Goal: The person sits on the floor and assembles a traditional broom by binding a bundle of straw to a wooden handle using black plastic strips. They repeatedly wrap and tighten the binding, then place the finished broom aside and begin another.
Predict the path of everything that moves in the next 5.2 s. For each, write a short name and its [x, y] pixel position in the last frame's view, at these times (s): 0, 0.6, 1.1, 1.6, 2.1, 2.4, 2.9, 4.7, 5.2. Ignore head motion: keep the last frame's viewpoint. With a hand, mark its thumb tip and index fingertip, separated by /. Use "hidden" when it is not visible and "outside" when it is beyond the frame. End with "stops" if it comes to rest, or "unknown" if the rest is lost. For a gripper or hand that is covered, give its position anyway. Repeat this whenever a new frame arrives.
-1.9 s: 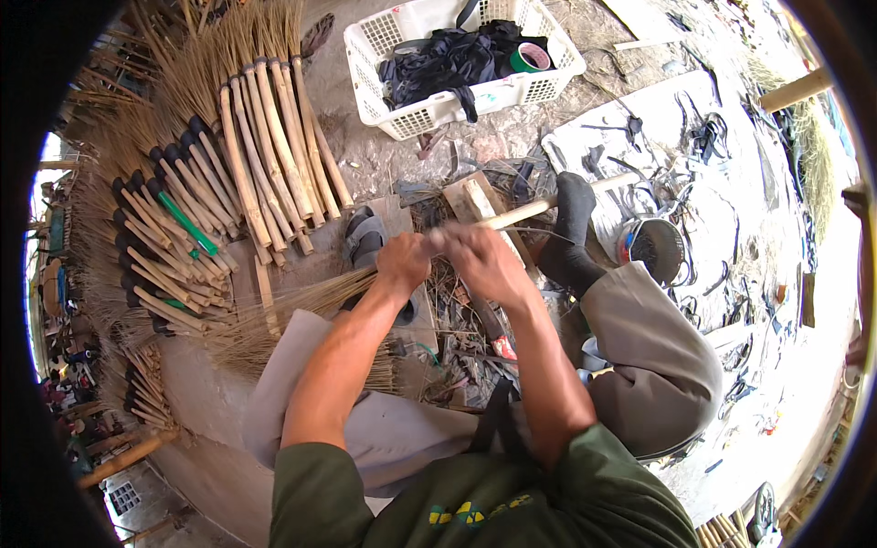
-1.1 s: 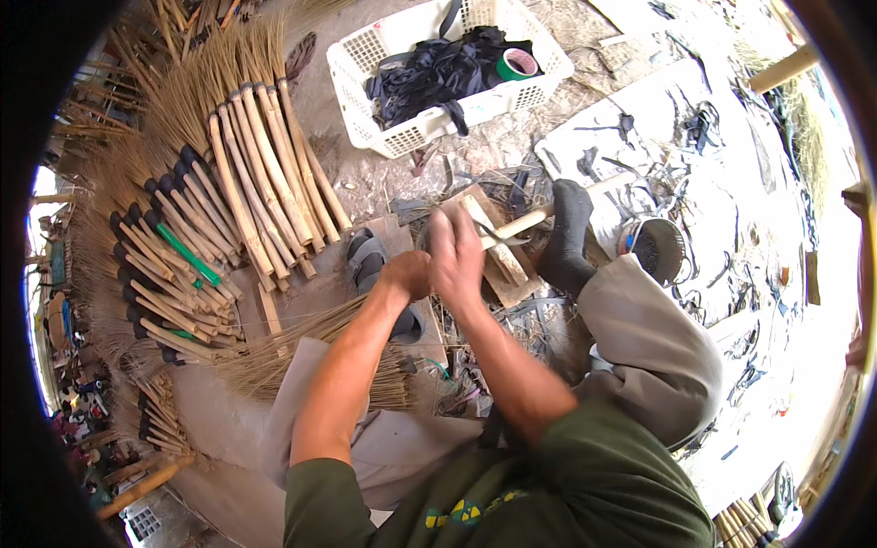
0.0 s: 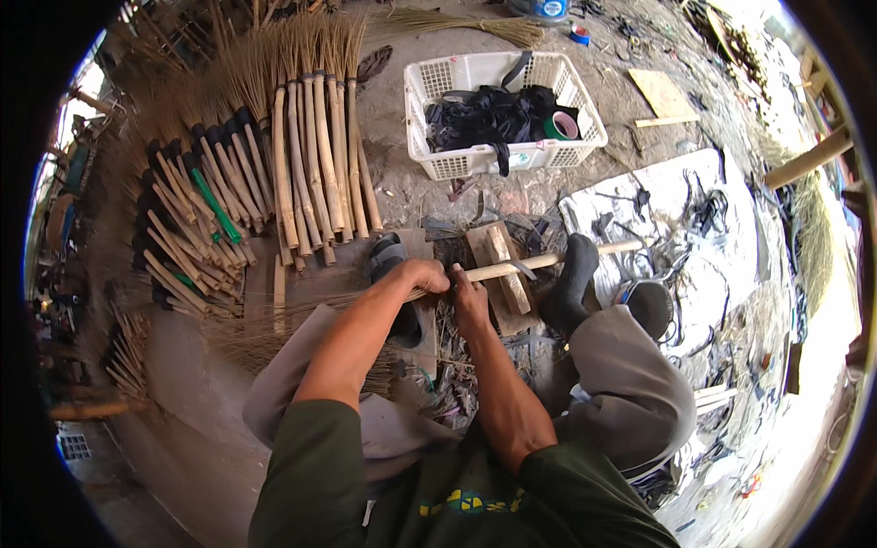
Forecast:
black binding strip: [469, 271] [456, 291] [448, 269] [466, 280] [472, 284] [468, 284] [452, 279] [447, 281] [456, 273]
left hand: [434, 287]/[431, 285] [439, 286]/[439, 284] [449, 291]/[447, 269] [448, 300]/[444, 300] [445, 303]/[441, 306] [440, 285]/[438, 279] [438, 282]/[436, 275] [441, 298]/[437, 293] [445, 277]/[438, 270]
right hand: [455, 266]/[445, 277] [461, 312]/[452, 322] [432, 258]/[437, 270] [467, 304]/[479, 287] [458, 298]/[475, 287] [460, 305]/[481, 295] [458, 265]/[453, 284] [452, 290]/[454, 282] [455, 279]/[457, 294]

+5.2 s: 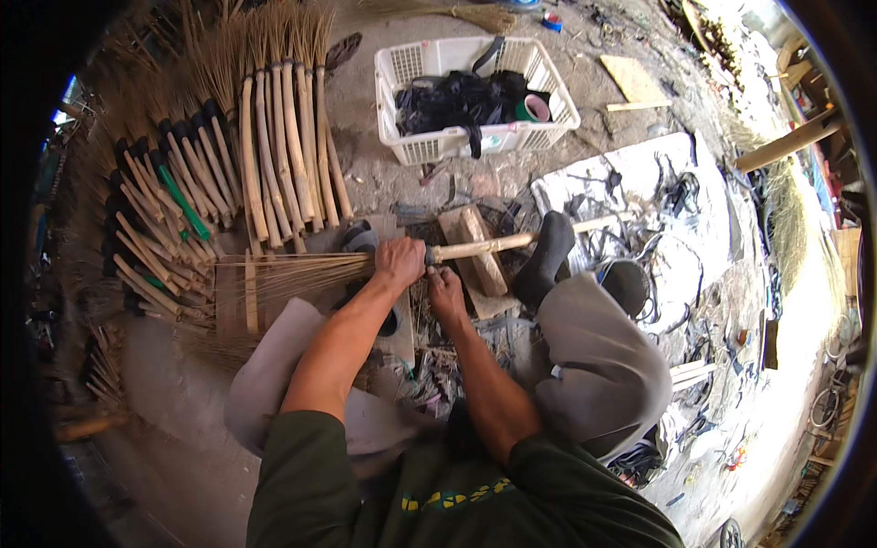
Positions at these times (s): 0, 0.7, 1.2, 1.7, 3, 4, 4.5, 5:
left hand: [419, 262]/[412, 256] [421, 269]/[414, 258] [425, 275]/[419, 251] [417, 276]/[412, 273] [423, 268]/[416, 263] [429, 279]/[421, 257] [428, 282]/[423, 276] [417, 265]/[413, 259]
right hand: [429, 264]/[432, 279] [443, 231]/[430, 239] [421, 211]/[422, 216] [428, 271]/[428, 267] [437, 274]/[435, 285] [415, 241]/[415, 240] [433, 274]/[434, 275] [432, 279]/[433, 294]

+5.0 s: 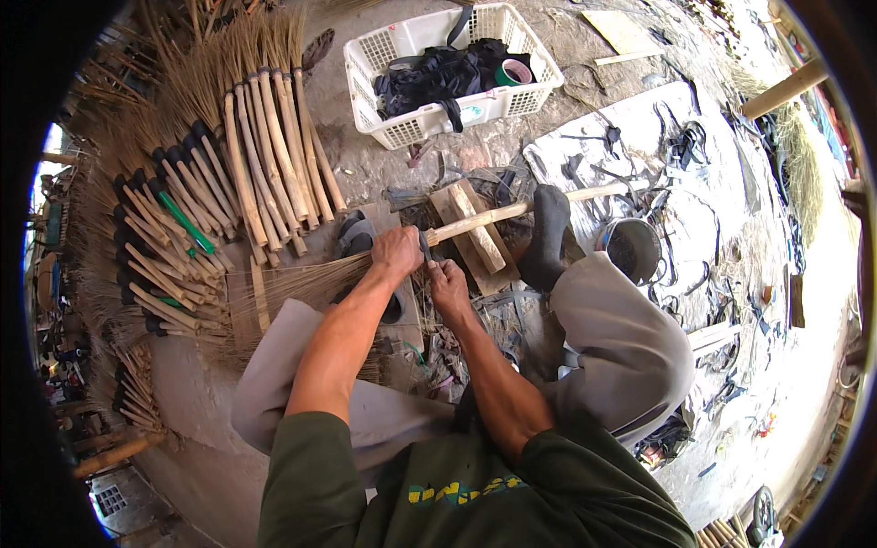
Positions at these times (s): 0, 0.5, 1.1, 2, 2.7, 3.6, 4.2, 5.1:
left hand: [413, 248]/[409, 243] [413, 248]/[411, 243] [426, 257]/[414, 238] [425, 264]/[416, 261] [424, 253]/[430, 223] [427, 253]/[427, 253] [422, 249]/[415, 239] [421, 240]/[415, 225]
right hand: [430, 261]/[434, 275] [435, 285]/[433, 297] [412, 228]/[418, 226] [428, 266]/[431, 265] [445, 239]/[438, 246] [432, 236]/[436, 233] [428, 226]/[429, 220] [433, 179]/[436, 171]

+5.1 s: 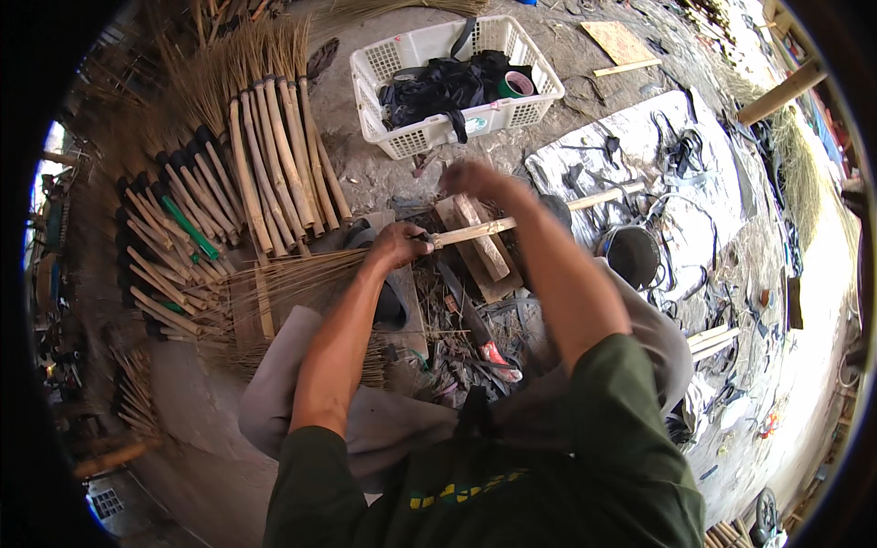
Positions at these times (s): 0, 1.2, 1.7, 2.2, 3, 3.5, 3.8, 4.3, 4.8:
right hand: [438, 188]/[441, 180] [617, 257]/[623, 258] [660, 200]/[656, 196] [440, 243]/[449, 229] [440, 246]/[447, 226] [442, 247]/[447, 223] [442, 246]/[445, 223] [437, 246]/[443, 226] [455, 311]/[457, 294]

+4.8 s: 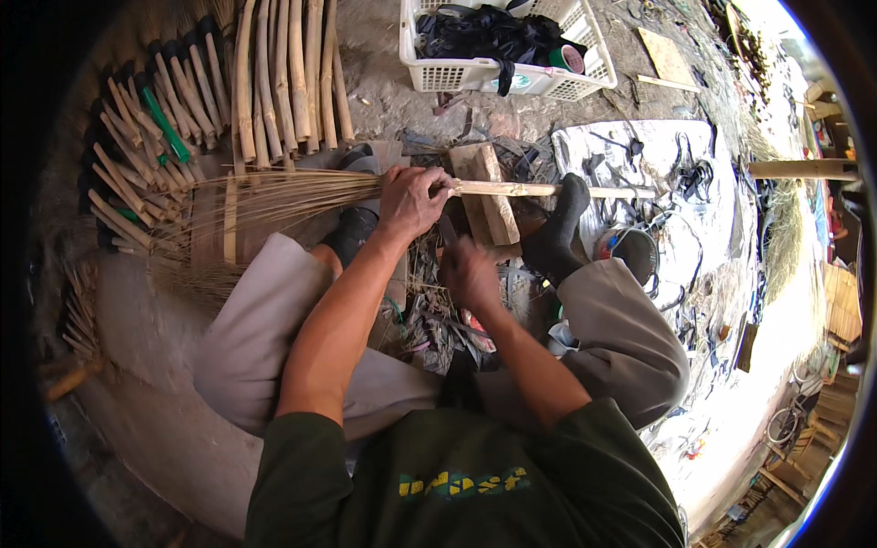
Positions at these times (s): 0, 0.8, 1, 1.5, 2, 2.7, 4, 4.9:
straw broom with wooden handle: [465, 188] [470, 188] [467, 188] [465, 188] [466, 187] [464, 186] [461, 187] [356, 105]
small metal hammer: hidden [481, 240] [483, 210] [476, 203] [486, 202] [475, 199] [462, 199] hidden
left hand: [449, 188]/[447, 185] [451, 188]/[443, 187] [452, 188]/[444, 185] [450, 189]/[442, 187] [442, 197]/[438, 177] [426, 199]/[424, 191] [429, 197]/[427, 190] [323, 115]/[322, 100]
right hand: [447, 267]/[452, 249] [478, 260]/[477, 269] [484, 229]/[474, 245] [480, 220]/[477, 229] [486, 221]/[479, 234] [475, 217]/[476, 231] [469, 218]/[467, 230] [494, 228]/[518, 203]

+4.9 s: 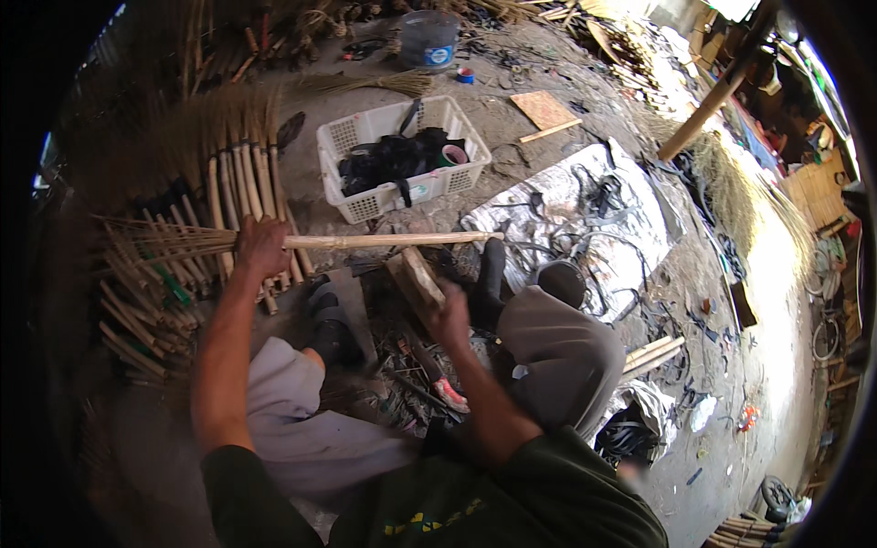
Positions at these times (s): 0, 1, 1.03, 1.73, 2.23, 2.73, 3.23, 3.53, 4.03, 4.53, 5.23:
straw broom with wooden handle: [304, 242] [213, 178] [207, 176] [222, 184] hidden hidden hidden hidden hidden hidden hidden
bare wooden handle stick: hidden hidden hidden hidden [610, 366] [610, 366] [610, 384] [623, 353] [504, 228] [471, 256] [464, 250]
left hand: [284, 254]/[282, 243] [344, 349]/[326, 308] [343, 350]/[326, 308] [370, 355]/[361, 318] [324, 355]/[321, 317] [330, 335]/[321, 304] [327, 337]/[312, 305] [320, 341]/[308, 306] [309, 345]/[297, 308] [303, 342]/[293, 309] [231, 314]/[224, 287]
right hand: [430, 307]/[441, 282] [287, 288]/[295, 281] [274, 285]/[282, 273] [369, 208]/[364, 203] [656, 275]/[649, 270] [565, 374]/[571, 371] [605, 387]/[607, 384] [643, 353]/[631, 341] [452, 240]/[453, 236] [418, 274]/[416, 275] [384, 336]/[380, 340]

